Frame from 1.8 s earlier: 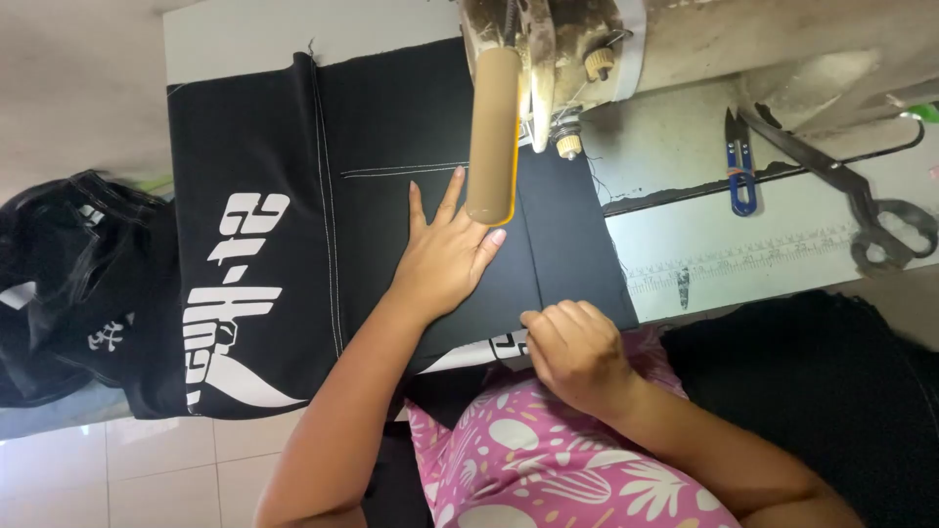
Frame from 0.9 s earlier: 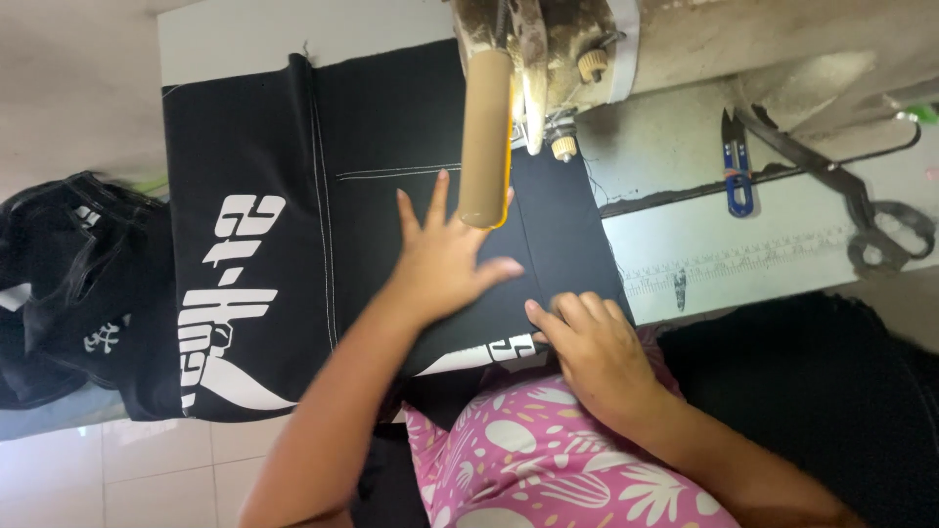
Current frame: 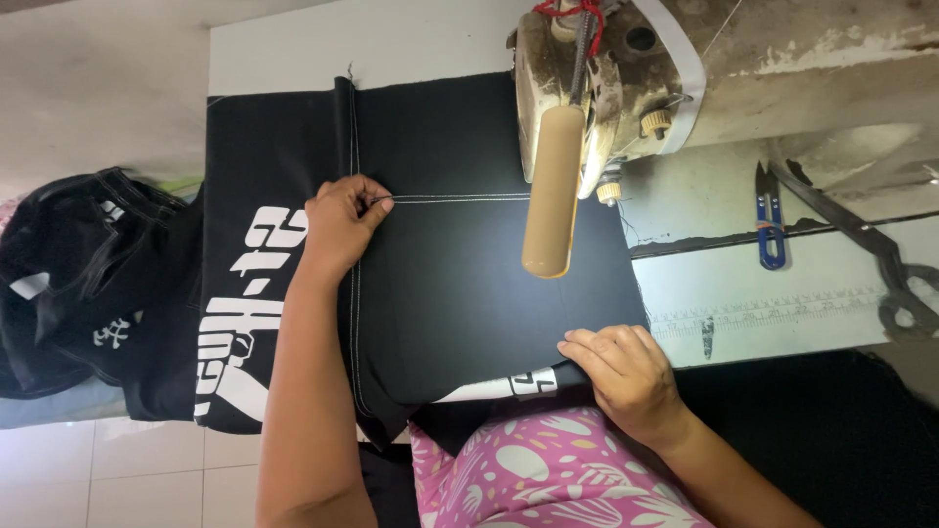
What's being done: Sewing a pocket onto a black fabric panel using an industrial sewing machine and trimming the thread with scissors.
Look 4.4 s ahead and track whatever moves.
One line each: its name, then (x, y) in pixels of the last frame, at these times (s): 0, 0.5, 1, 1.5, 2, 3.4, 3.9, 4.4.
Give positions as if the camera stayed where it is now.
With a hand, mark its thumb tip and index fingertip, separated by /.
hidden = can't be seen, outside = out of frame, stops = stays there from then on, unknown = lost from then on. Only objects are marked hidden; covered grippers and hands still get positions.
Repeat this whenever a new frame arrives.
black printed fabric panel with pocket: (418, 264) (407, 265) (414, 262) (413, 248) (397, 230) (411, 242) stops
left hand: (389, 205)/(388, 203) (545, 304)/(534, 248) (430, 303)/(419, 242) (426, 276)/(411, 215) (395, 232)/(366, 182) (538, 310)/(533, 280) (536, 302)/(528, 279) (525, 308)/(540, 275)
right hand: (599, 347)/(563, 343) (601, 356)/(561, 347) (617, 361)/(558, 350) (611, 340)/(551, 322) (591, 307)/(547, 298) (551, 301)/(547, 278) (551, 286)/(552, 277) (580, 302)/(570, 273)

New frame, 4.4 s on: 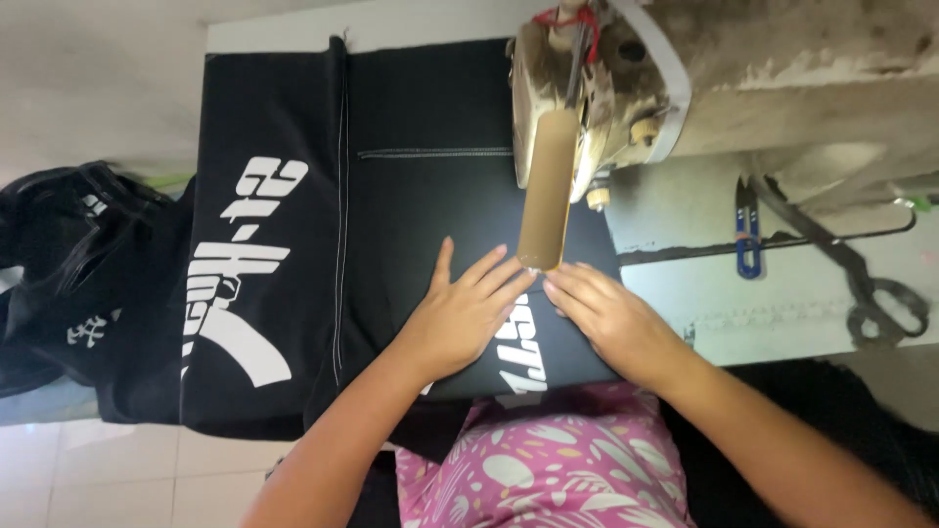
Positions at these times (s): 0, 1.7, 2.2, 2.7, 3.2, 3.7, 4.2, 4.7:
black printed fabric panel with pocket: (411, 235) (383, 204) (383, 201) (380, 199) (391, 196) (390, 205) (499, 293) (498, 299)
blue thread snips: (747, 232) (747, 232) (747, 232) (785, 240) (791, 259) (791, 259) hidden hidden
large black tailor scissors: (845, 258) (845, 258) (845, 258) (808, 224) (877, 298) stops
left hand: (516, 305)/(532, 274) (498, 243)/(514, 205) (497, 234)/(513, 198) (501, 233)/(517, 194) (508, 232)/(521, 192) (496, 232)/(522, 200) (519, 278)/(522, 235) (481, 273)/(473, 225)

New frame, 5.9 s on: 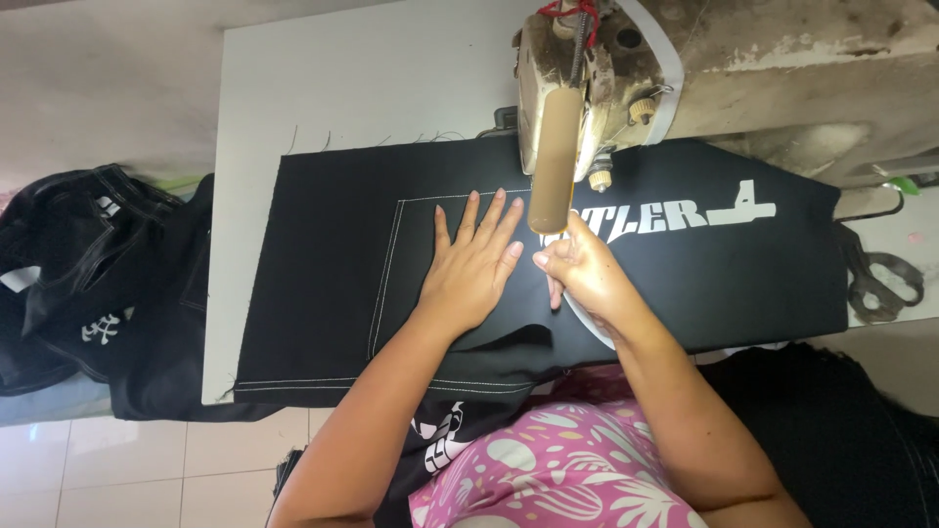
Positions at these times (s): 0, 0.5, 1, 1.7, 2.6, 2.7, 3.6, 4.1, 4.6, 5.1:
black printed fabric panel with pocket: (514, 279) (517, 276) (513, 273) (511, 255) (507, 255) (512, 258) (503, 251) stops
left hand: (521, 250)/(520, 208) (525, 287)/(542, 248) (530, 289)/(541, 246) (524, 263)/(535, 220) (512, 252)/(520, 208) (519, 260)/(524, 217) (535, 341)/(564, 314) (528, 309)/(526, 280) (527, 295)/(527, 280) (505, 293)/(520, 288)
right hand: (533, 258)/(538, 214) (839, 360)/(867, 364) (781, 337)/(868, 296) (653, 276)/(650, 229) (533, 302)/(536, 255) (546, 289)/(559, 258) (543, 264)/(538, 259) (546, 300)/(544, 281) (544, 285)/(543, 276) (555, 299)/(546, 282)

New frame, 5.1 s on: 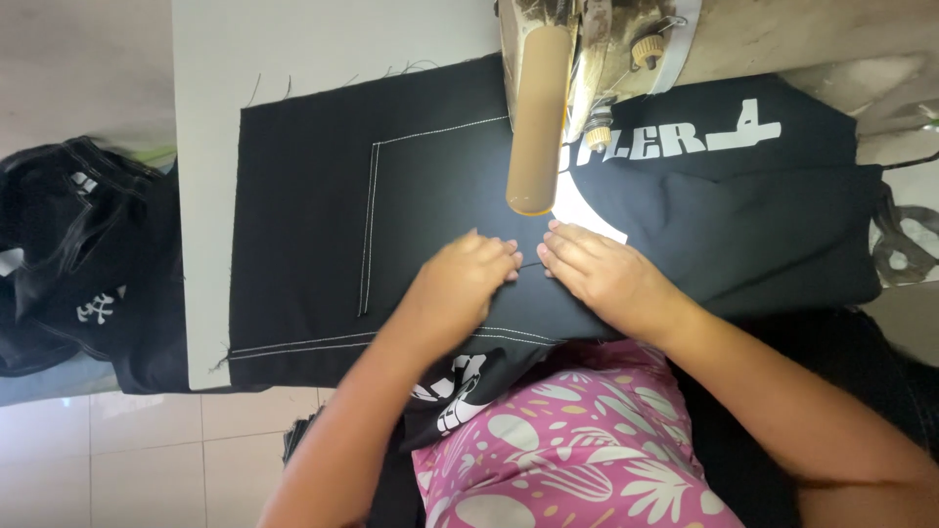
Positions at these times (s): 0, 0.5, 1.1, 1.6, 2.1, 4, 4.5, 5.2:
black printed fabric panel with pocket: (491, 220) (494, 217) (496, 217) (492, 218) (476, 211) (456, 205) (450, 202) (438, 189)
blue thread snips: hidden hidden hidden (820, 205) (820, 205) (820, 205) (820, 205) (836, 177)
large black tailor scissors: (902, 235) (902, 235) (902, 235) (902, 235) (902, 235) (902, 235) (902, 235) (894, 170)
left hand: (500, 268)/(516, 262) (472, 274)/(533, 251) (476, 276)/(534, 250) (474, 276)/(528, 258) (473, 263)/(526, 247) (480, 169)/(514, 158) (477, 166)/(512, 154) (490, 173)/(522, 140)
right hand: (554, 274)/(545, 255) (708, 273)/(774, 223) (596, 294)/(555, 251) (716, 259)/(743, 212) (717, 238)/(715, 197) unknown

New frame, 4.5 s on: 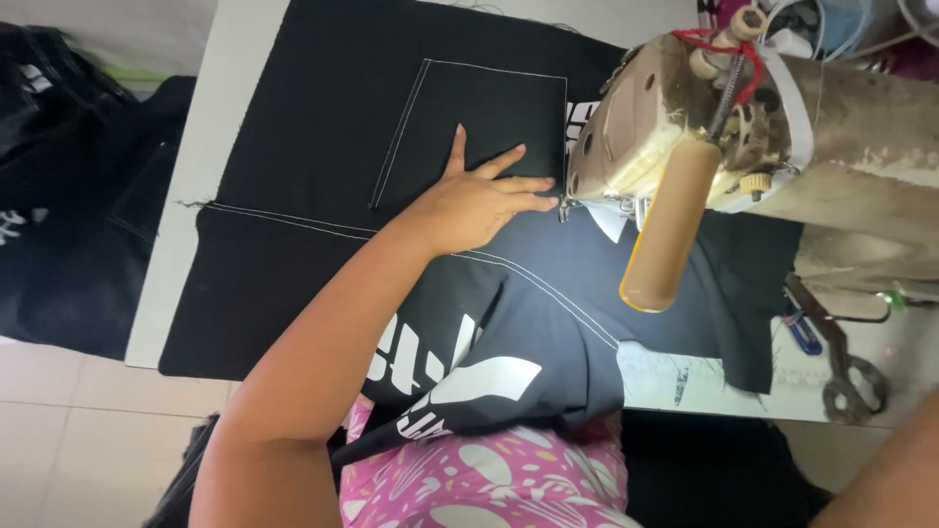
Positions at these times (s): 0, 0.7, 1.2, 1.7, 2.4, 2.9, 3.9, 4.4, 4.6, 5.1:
black printed fabric panel with pocket: (477, 235) (476, 221) (478, 236) (527, 255) (585, 297) (582, 290) (602, 303) (579, 294) (563, 286) (558, 266)
blue thread snips: (800, 330) (819, 315) hidden hidden hidden hidden hidden hidden hidden (817, 314)
large black tailor scissors: (833, 340) (856, 327) hidden hidden hidden hidden hidden (931, 329) stops
left hand: (516, 209)/(550, 208) (529, 221)/(566, 199) (544, 215)/(568, 187) (563, 232)/(561, 195) (564, 310)/(571, 252) (512, 247)/(507, 196) (587, 312)/(575, 251) (565, 355)/(570, 281) (560, 357)/(566, 283) (557, 370)/(565, 288)

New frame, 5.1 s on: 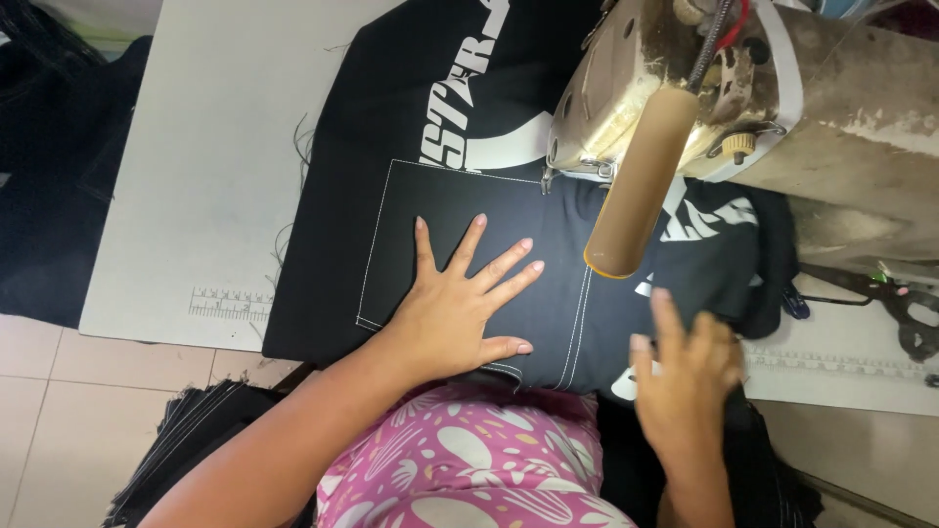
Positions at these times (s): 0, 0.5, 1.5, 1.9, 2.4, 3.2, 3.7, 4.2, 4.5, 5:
black printed fabric panel with pocket: (536, 242) (534, 231) (549, 261) (550, 263) (546, 265) (541, 238) (545, 261) (563, 265) (579, 261) (581, 261)
large black tailor scissors: (880, 289) (880, 289) (880, 289) (880, 289) (880, 289) (880, 289) (880, 289) (880, 289) (880, 289) outside
left hand: (531, 348)/(541, 264) (536, 320)/(546, 239) (543, 275)/(549, 219) (516, 324)/(552, 296) (483, 313)/(526, 314) (382, 210)/(389, 160) (487, 288)/(526, 289) (555, 287)/(545, 297) (547, 296)/(554, 307) (533, 273)/(549, 297)
right hand: (655, 348)/(668, 297) (646, 308)/(666, 260) (530, 296)/(554, 314) (570, 312)/(560, 281) (581, 314)/(542, 296) (584, 307)/(541, 288) (581, 308)/(542, 291) (837, 357)/(818, 320) outside (882, 407)/(887, 388)

